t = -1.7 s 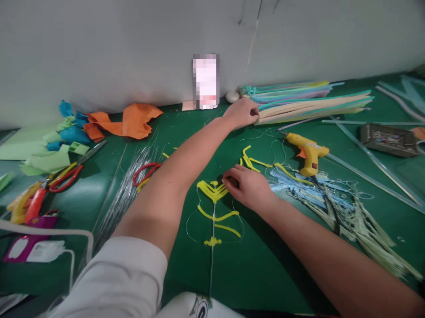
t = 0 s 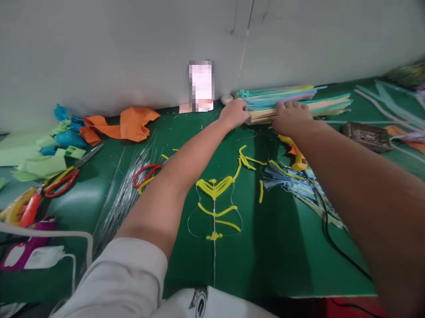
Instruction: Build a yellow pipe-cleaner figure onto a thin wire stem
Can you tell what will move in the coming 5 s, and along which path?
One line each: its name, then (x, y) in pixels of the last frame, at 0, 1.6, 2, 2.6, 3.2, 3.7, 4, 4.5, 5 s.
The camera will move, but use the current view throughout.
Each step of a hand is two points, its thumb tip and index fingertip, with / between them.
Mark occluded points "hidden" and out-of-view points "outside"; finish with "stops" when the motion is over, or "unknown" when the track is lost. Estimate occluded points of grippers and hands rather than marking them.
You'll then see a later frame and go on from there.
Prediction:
long yellow pipe cleaner: hidden (229, 110) (137, 74) (194, 141) (219, 145) (228, 157) (225, 159) (199, 155) (198, 180)
left hand: (246, 114)/(247, 115) (186, 98)/(188, 102) (105, 95)/(113, 97) (156, 161)/(156, 163) (162, 166)/(161, 167) (170, 170)/(170, 167) (169, 170)/(166, 165) (191, 179)/(191, 163) (207, 197)/(212, 185)

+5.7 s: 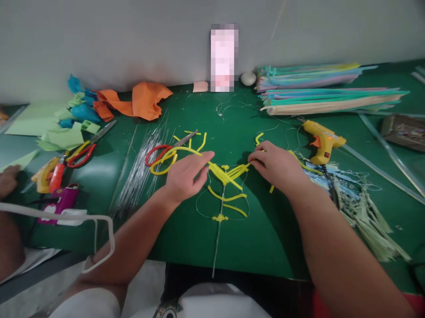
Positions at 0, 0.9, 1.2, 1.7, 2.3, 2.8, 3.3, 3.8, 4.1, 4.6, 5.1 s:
yellow pipe-cleaner figure on wire stem: (224, 193) (224, 193) (224, 193) (224, 193) (224, 193) (224, 193) (224, 193) (220, 191) (216, 193) (214, 193) (229, 201)
long yellow pipe cleaner: (201, 156) (183, 157) (183, 157) (183, 157) (183, 157) (185, 163) (172, 149) (190, 152) (181, 157) (181, 154) (185, 151)
short yellow pipe cleaner piece: (246, 166) (223, 169) (224, 163) (217, 163) (241, 169) (236, 162) (249, 153) (251, 150) stops
left hand: (204, 169)/(218, 155) (213, 171)/(218, 160) (215, 165)/(217, 166) (206, 160)/(210, 157) (194, 159)/(202, 155) (189, 166)/(193, 169) (185, 152)/(191, 150) (203, 157)/(208, 148) (200, 161)/(202, 161) (198, 159)/(201, 158) (202, 164)/(204, 163)
right hand: (252, 161)/(249, 163) (233, 169)/(225, 168) (238, 163)/(231, 151) (242, 160)/(238, 158) (250, 152)/(247, 150) (247, 162)/(246, 164) (257, 153)/(256, 146) (244, 166)/(243, 167) (236, 167)/(234, 162) (240, 169)/(229, 165) (238, 165)/(228, 164)

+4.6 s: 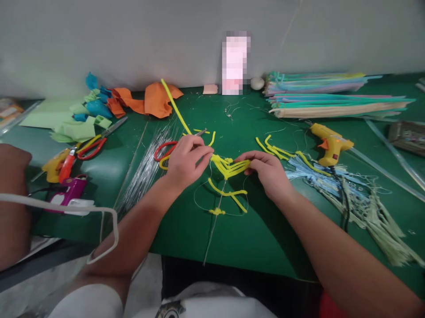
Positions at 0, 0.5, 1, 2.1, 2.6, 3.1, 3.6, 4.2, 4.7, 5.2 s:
yellow pipe-cleaner figure on wire stem: (224, 186) (240, 192) (237, 190) (243, 190) (239, 196) (241, 194) (239, 195) (232, 193) (235, 192) (236, 192)
long yellow pipe cleaner: (197, 144) (200, 142) (206, 150) (202, 152) (188, 178) (186, 187) (183, 187) stops
left hand: (209, 153)/(211, 153) (213, 159)/(214, 158) (221, 167)/(222, 166) (216, 169)/(215, 169) (228, 175)/(221, 173) (232, 176)/(233, 160) (231, 177)/(234, 164) (230, 173)/(233, 160) stops
right hand: (249, 166)/(238, 161) (247, 162)/(237, 160) (245, 164)/(239, 159) (245, 161)/(242, 156) (238, 165)/(237, 160) (235, 165)/(235, 162) (233, 167)/(232, 166) (233, 166)/(233, 167) (238, 167)/(236, 162) (239, 167)/(235, 170)

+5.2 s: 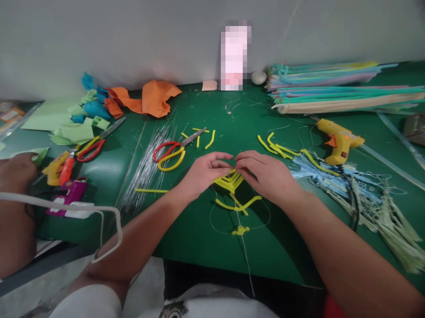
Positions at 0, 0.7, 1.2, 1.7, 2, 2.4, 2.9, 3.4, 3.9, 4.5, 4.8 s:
yellow pipe-cleaner figure on wire stem: (235, 200) (235, 199) (236, 199) (235, 192) (234, 193) (230, 186) (229, 190) (229, 190) (231, 192) (238, 186) (234, 187)
long yellow pipe cleaner: (178, 191) (186, 187) (190, 186) (189, 187) (187, 188) (195, 169) (198, 166) (200, 166) (199, 169) (203, 157) (197, 159)
left hand: (232, 171)/(233, 159) (229, 173)/(228, 172) (229, 172)/(231, 169) (226, 164)/(225, 160) (225, 166)/(225, 160) (218, 164)/(222, 159) (222, 166)/(229, 165) (222, 168)/(228, 167) (223, 167)/(231, 169) (226, 165)/(217, 171) (226, 165)/(225, 155)
right hand: (240, 168)/(236, 171) (249, 164)/(248, 162) (237, 164)/(238, 166) (232, 181)/(233, 186) (230, 180)/(234, 188) (233, 170)/(232, 179) (228, 178)/(228, 182) (228, 179)/(228, 184) (230, 172)/(230, 178) (240, 162)/(240, 170) (246, 156)/(245, 151)

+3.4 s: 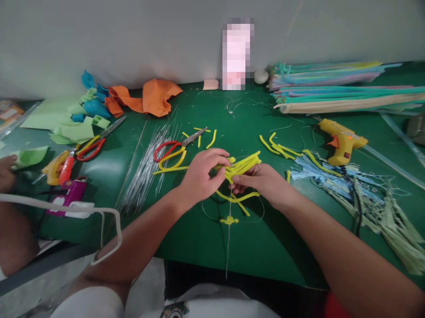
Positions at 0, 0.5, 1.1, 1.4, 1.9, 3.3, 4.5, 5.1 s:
yellow pipe-cleaner figure on wire stem: (231, 191) (233, 192) (240, 187) (236, 187) (227, 192) (233, 198) (227, 187) (226, 187)
long yellow pipe cleaner: (201, 166) (201, 169) (205, 157) (198, 159) (198, 162) (201, 166) (195, 158) (222, 163)
left hand: (223, 168)/(230, 167) (225, 167)/(233, 169) (228, 165)/(219, 171) (228, 165)/(227, 155) (232, 168)/(228, 162) (235, 172)/(230, 172) (228, 167)/(225, 157) (228, 168)/(225, 158)
right hand: (230, 179)/(230, 184) (232, 172)/(231, 178) (243, 162)/(242, 170) (248, 156)/(247, 151) (249, 157)/(249, 158) (240, 162)/(242, 164) (251, 159)/(245, 154) (258, 151)/(257, 150)

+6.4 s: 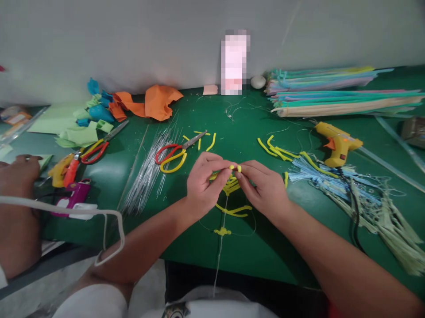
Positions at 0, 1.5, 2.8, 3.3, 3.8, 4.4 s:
yellow pipe-cleaner figure on wire stem: (226, 201) (225, 205) (228, 207) stops
left hand: (228, 171)/(236, 167) (229, 170)/(229, 170) (243, 170)/(243, 171) (225, 174)/(233, 165) (240, 187)/(239, 185) (231, 175)/(242, 166)
right hand: (237, 176)/(227, 172) (231, 182)/(232, 180) (221, 188)/(228, 187) (232, 186)/(232, 189) (230, 188)/(225, 187) (228, 188)/(229, 190)

